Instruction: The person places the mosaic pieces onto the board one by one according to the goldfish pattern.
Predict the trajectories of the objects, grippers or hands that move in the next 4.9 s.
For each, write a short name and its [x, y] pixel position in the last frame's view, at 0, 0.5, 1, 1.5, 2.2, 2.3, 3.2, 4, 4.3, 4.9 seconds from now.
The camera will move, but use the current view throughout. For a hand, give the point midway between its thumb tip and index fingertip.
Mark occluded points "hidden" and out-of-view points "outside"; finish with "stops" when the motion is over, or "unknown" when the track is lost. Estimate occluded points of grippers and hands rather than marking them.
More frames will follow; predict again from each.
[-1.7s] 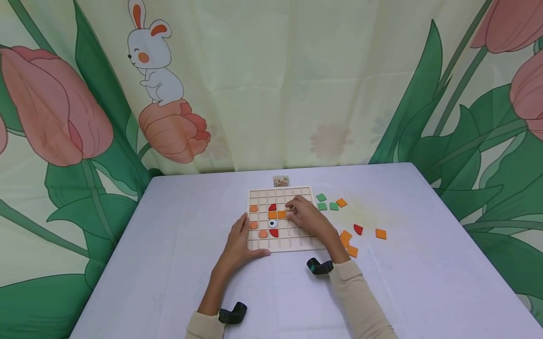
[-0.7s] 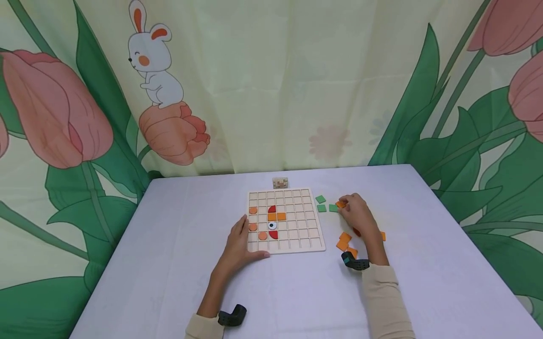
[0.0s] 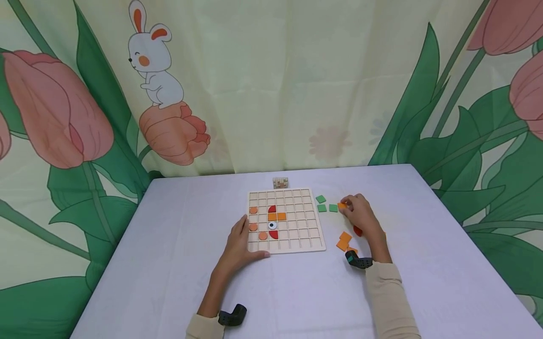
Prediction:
orange square tile: [342, 206] [343, 207] [343, 205] [329, 205] [303, 214] [299, 216] [282, 224] stops
right hand: [344, 207] [344, 209] [344, 206] [330, 205] [304, 216] [300, 218] [283, 227] stops

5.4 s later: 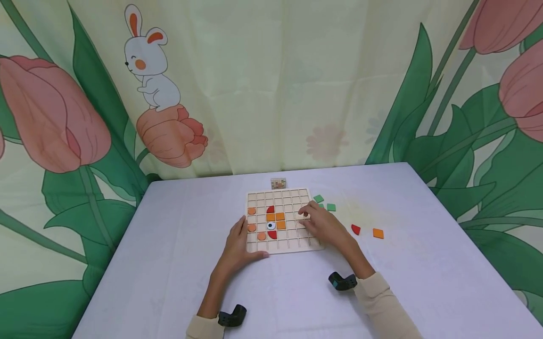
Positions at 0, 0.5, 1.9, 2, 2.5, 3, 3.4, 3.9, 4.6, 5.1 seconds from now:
orange square tile: [340, 244] [340, 244] [337, 239] [337, 239] [329, 236] [313, 233] [299, 233] [283, 232] stops
right hand: [302, 220] [323, 227] [340, 242] [340, 242] [330, 239] [314, 236] [300, 236] [285, 236] stops

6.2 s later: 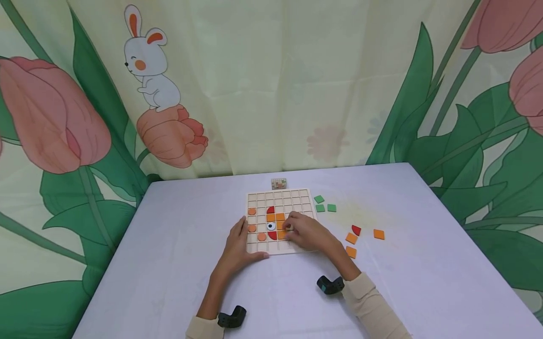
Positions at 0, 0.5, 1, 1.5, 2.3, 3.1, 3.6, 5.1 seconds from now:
orange square tile: [351, 238] [351, 238] [351, 239] [351, 239] [344, 234] [315, 224] [300, 220] [290, 216]
right hand: [287, 235] [307, 229] [341, 232] [351, 241] [346, 237] [317, 227] [300, 223] [290, 218]

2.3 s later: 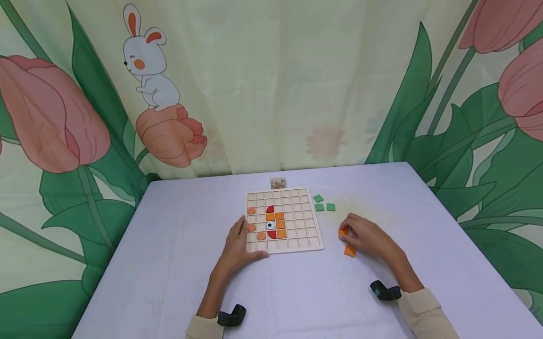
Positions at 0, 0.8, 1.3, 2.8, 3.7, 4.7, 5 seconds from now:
orange square tile: [343, 233] [314, 223] [299, 219] [289, 215] stops
right hand: [345, 236] [316, 226] [299, 222] [289, 217] [289, 217] [324, 220] [343, 222]

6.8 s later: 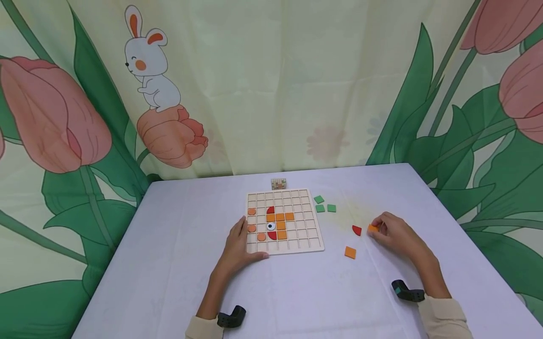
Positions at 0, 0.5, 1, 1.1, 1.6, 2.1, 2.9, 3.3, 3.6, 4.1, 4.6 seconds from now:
orange square tile: [372, 229] [359, 222] [338, 219] [333, 219] [311, 222] [295, 224] [291, 224] stops
right hand: [375, 232] [362, 225] [340, 222] [336, 222] [312, 226] [296, 226] stops

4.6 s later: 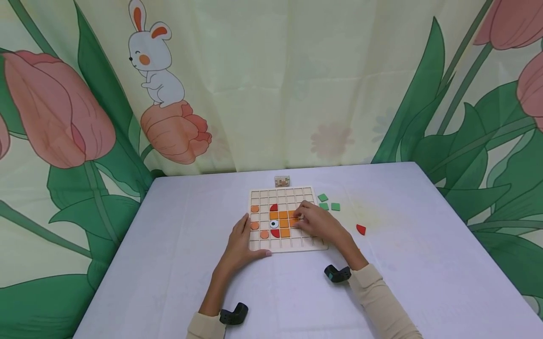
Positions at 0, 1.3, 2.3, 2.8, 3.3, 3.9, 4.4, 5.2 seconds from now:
orange square tile: hidden [353, 253] [354, 250] [350, 246] [344, 240] [317, 232] [302, 233] [295, 232]
right hand: [297, 223] [347, 246] [358, 254] [354, 249] [346, 243] [318, 236] [303, 236] [297, 236]

